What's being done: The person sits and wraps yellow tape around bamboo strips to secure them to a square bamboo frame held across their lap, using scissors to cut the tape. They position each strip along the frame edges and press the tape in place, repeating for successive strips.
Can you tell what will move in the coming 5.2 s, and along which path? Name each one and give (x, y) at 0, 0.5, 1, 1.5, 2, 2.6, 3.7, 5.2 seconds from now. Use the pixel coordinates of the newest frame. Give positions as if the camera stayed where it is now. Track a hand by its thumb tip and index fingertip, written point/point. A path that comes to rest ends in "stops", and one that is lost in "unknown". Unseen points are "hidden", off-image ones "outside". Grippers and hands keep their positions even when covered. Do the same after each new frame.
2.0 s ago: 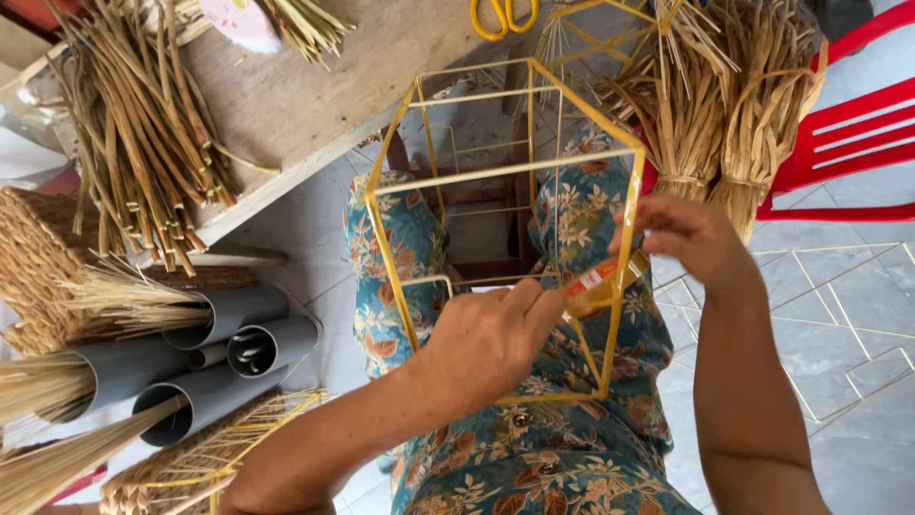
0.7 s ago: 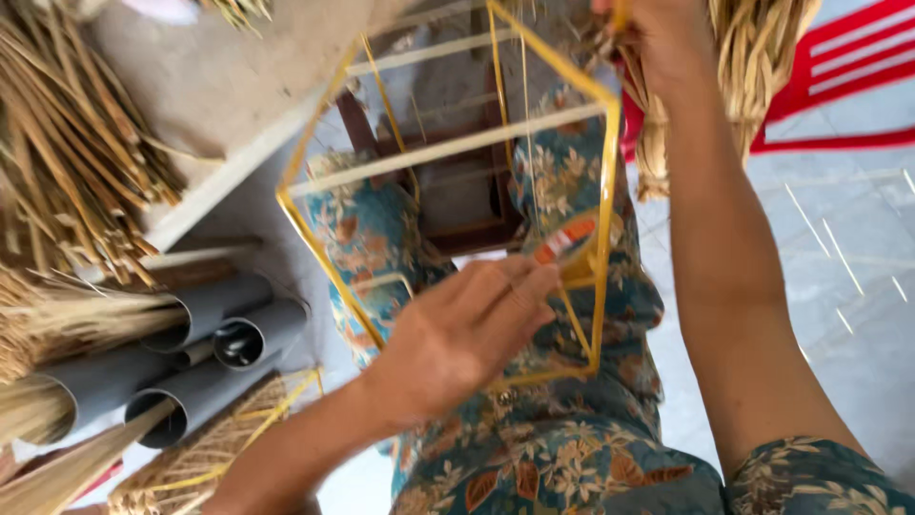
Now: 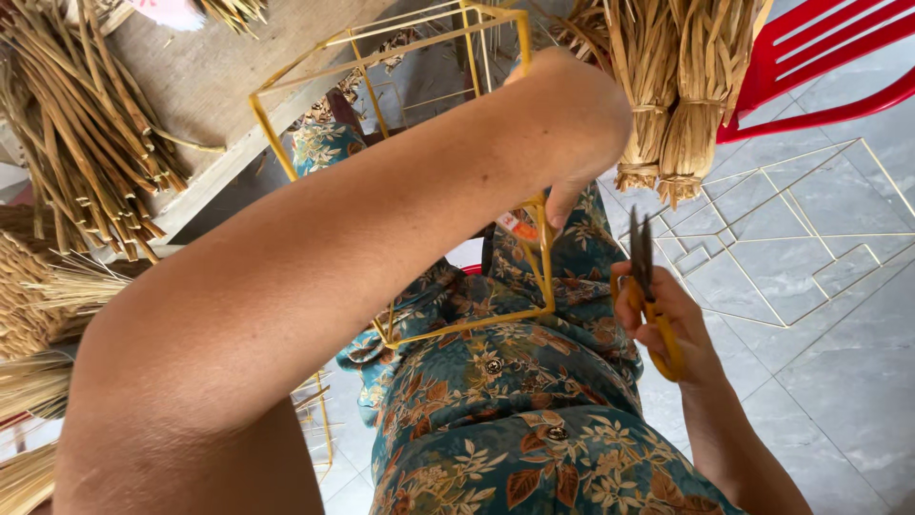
box-shaped frame with yellow-taped edges: (407, 164) (407, 164) (407, 164) (407, 164) (438, 175) (447, 186) (462, 94) (450, 126)
roll of yellow tape: (532, 225) (581, 167) (631, 165) (646, 163) outside (42, 298) (261, 215) (477, 257)
yellow-handled scissors: (646, 298) (603, 302) (610, 298) (598, 273) (664, 207) (550, 216) (572, 166) (504, 240)
left hand: (553, 228)/(563, 170) (560, 199)/(563, 152) (572, 195)/(591, 166) (577, 195)/(599, 166) outside (140, 331)/(97, 332) (322, 283)/(291, 258) (385, 253)/(361, 214)
right hand: (642, 336)/(619, 271) (598, 343)/(575, 287) (588, 335)/(579, 284) (576, 291)/(566, 251) (597, 209)/(629, 187) (543, 221)/(553, 196) (561, 191)/(578, 164) (541, 293)/(541, 241)

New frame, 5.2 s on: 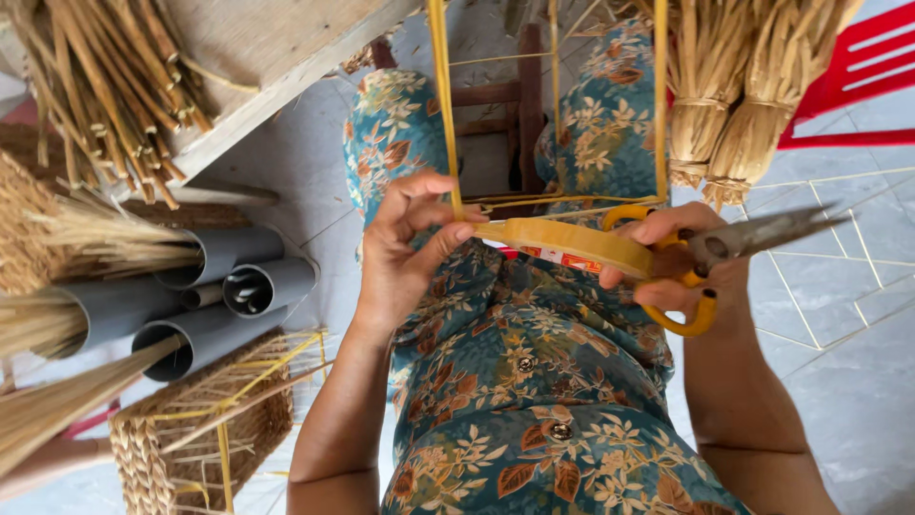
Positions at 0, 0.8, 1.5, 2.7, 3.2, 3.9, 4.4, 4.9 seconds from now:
box-shaped frame with yellow-taped edges: (550, 93) (527, 89) (552, 81) (517, 59) (517, 59) outside (540, 4) (588, 68)
roll of yellow tape: (575, 248) (689, 187) (665, 177) (688, 195) (735, 184) outside outside outside
yellow-handled scissors: (703, 250) (760, 221) (737, 208) (799, 233) (657, 292) (699, 196) (647, 227) (697, 248)
left hand: (466, 230)/(445, 184) (466, 215)/(458, 193) (570, 240)/(601, 194) (648, 187)/(650, 182) (662, 202)/(698, 176) outside outside unknown
right hand: (643, 296)/(652, 238) (708, 233)/(731, 176) (687, 224)/(707, 178) (716, 244)/(793, 193) (630, 303)/(626, 265) (649, 196)/(685, 167) (616, 219)/(634, 185) (660, 250)/(687, 205)

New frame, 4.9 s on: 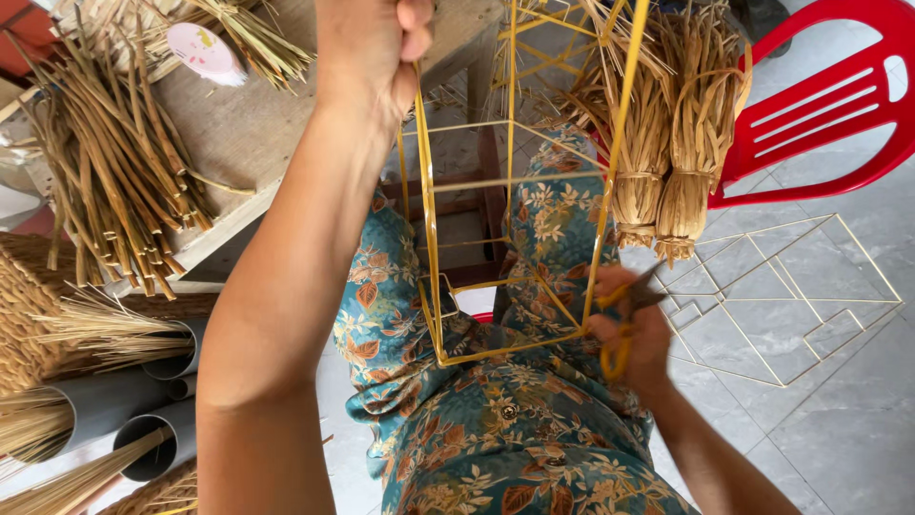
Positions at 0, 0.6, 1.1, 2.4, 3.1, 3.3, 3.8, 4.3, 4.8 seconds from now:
box-shaped frame with yellow-taped edges: (515, 172) (539, 109) (510, 175) (484, 172) (484, 172) (489, 168) (496, 175) (493, 169) (480, 161)
roll of yellow tape: (320, 50) (384, 160) (358, 244) (534, 326) (527, 286) (533, 288) (656, 259) (604, 238) (601, 231)
yellow-handled scissors: (629, 308) (715, 170) (660, 250) (648, 317) (637, 281) (643, 279) (739, 276) (672, 251) (668, 245)
right hand: (599, 312)/(614, 272) (650, 198)/(690, 147) (607, 262)/(637, 230) (616, 356)/(601, 302) (599, 311)/(593, 263) (603, 315)/(596, 268) (709, 291)/(708, 247) (633, 253)/(650, 225) (625, 248)/(643, 218)

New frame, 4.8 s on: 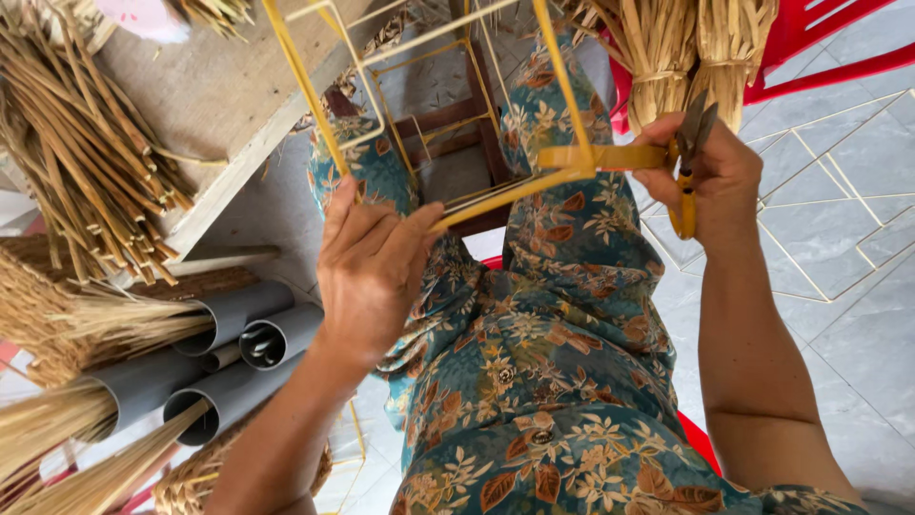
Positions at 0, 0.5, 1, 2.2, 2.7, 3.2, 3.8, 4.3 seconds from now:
box-shaped frame with yellow-taped edges: (436, 93) (427, 92) (423, 85) (423, 85) (452, 86) (443, 90) (454, 121) (483, 136)
roll of yellow tape: (603, 157) (610, 161) (626, 160) (684, 117) (481, 81) (280, 46) (296, 154) (361, 258)
yellow-handled scissors: (686, 164) (681, 172) (704, 160) (625, 244) (664, 157) (630, 217) (587, 260) (727, 225)
left hand: (439, 233)/(438, 195) (563, 181)/(552, 168) (606, 157)/(605, 123) (617, 161)/(640, 122) outside (281, 65)/(291, 50) (342, 175)/(321, 158) (392, 334)/(371, 305)
right hand: (634, 174)/(654, 134) (632, 179)/(654, 135) (644, 177)/(673, 128) (589, 257)/(593, 222) (605, 169)/(645, 138) (586, 229)/(592, 194) (571, 251)/(561, 228) (654, 234)/(692, 195)

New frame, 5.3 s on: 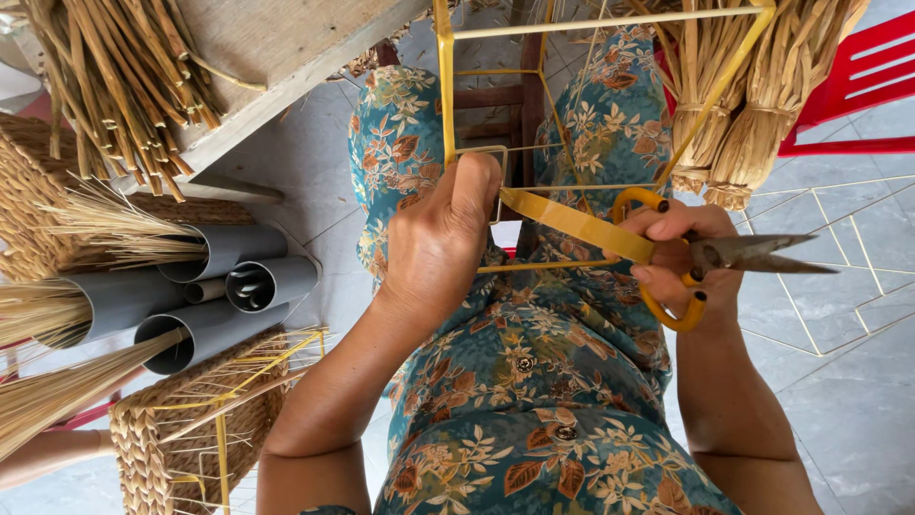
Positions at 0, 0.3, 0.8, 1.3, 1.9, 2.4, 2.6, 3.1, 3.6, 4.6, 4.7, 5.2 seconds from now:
box-shaped frame with yellow-taped edges: (572, 122) (572, 126) (569, 115) (560, 120) (559, 128) (552, 125) (537, 125) (534, 117) (534, 117) (534, 117) (540, 128) (558, 119)
roll of yellow tape: (579, 225) (593, 226) (708, 236) (725, 184) (656, 167) (655, 167) (659, 172) (735, 200) (740, 198) (858, 50) outside (203, 86)
yellow-handled scissors: (696, 257) (715, 249) (811, 253) (780, 225) (719, 204) (713, 208) (719, 213) (761, 224) (701, 343) (718, 237) (690, 223) (749, 189)
left hand: (482, 190)/(484, 184) (503, 202)/(497, 190) (513, 198)/(502, 188) (510, 196)/(501, 191) (574, 209)/(612, 164) (635, 205)/(651, 175) (618, 206)/(624, 195) (700, 189)/(701, 181) (687, 188)/(694, 181) (900, 44)/(897, 26) (726, 30)/(714, 5) (293, 193)/(253, 175)
right hand: (634, 271)/(663, 232) (652, 273)/(679, 224) (755, 265)/(782, 215) (736, 233)/(768, 190) (686, 198)/(713, 169) (679, 203)/(712, 168) (683, 205)/(716, 171) (709, 219)/(753, 189) (664, 345)/(668, 289) (672, 223)/(712, 200) (641, 211)/(681, 189) (682, 199)/(716, 154)

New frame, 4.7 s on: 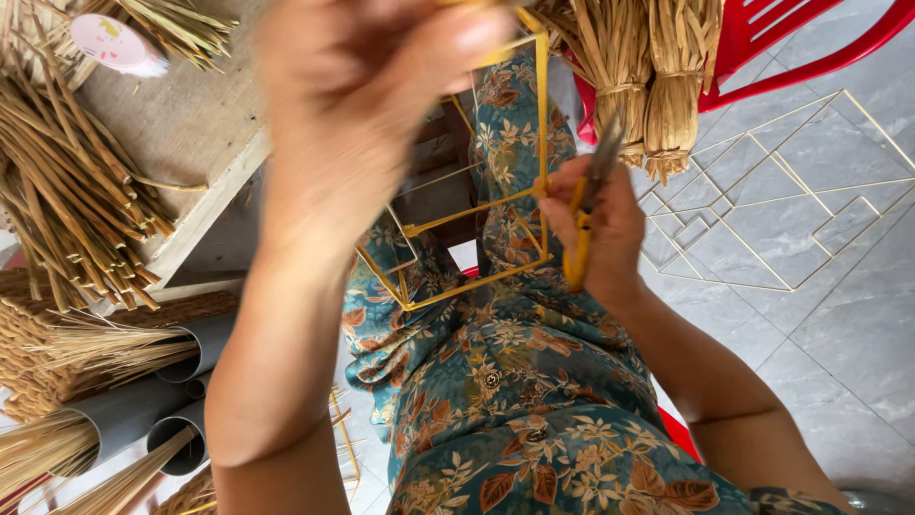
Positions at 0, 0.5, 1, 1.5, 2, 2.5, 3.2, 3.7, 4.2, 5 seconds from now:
box-shaped frame with yellow-taped edges: (429, 154) (441, 143) (449, 127) (397, 134) (423, 108) (373, 120) (373, 120) (373, 120) (380, 121) (383, 102)
roll of yellow tape: (479, 7) (93, 209) (191, 188) (161, 187) (184, 190) (502, 350) (493, 246) (459, 265) (465, 250) (623, 175)
yellow-handled scissors: (589, 200) (625, 157) (599, 161) (580, 250) (575, 206) (583, 290) (604, 206) (592, 234) (602, 217) (710, 179)
left hand: (469, 54)/(456, 37) (200, 276)/(162, 270) (257, 237)/(219, 220) (240, 227)/(210, 206) (259, 223)/(231, 216) (433, 415)/(439, 381) (320, 296)/(329, 278) (329, 298)/(311, 297) (323, 249)/(322, 229) (317, 268)/(353, 260)
right hand: (546, 202)/(570, 173) (574, 181)/(589, 135) (548, 176)/(589, 95) (540, 246)/(546, 223) (541, 199)/(553, 162) (563, 358)/(541, 275) (571, 256)/(561, 190) (561, 276)/(540, 219) (559, 255)/(542, 193) (694, 192)/(667, 148)

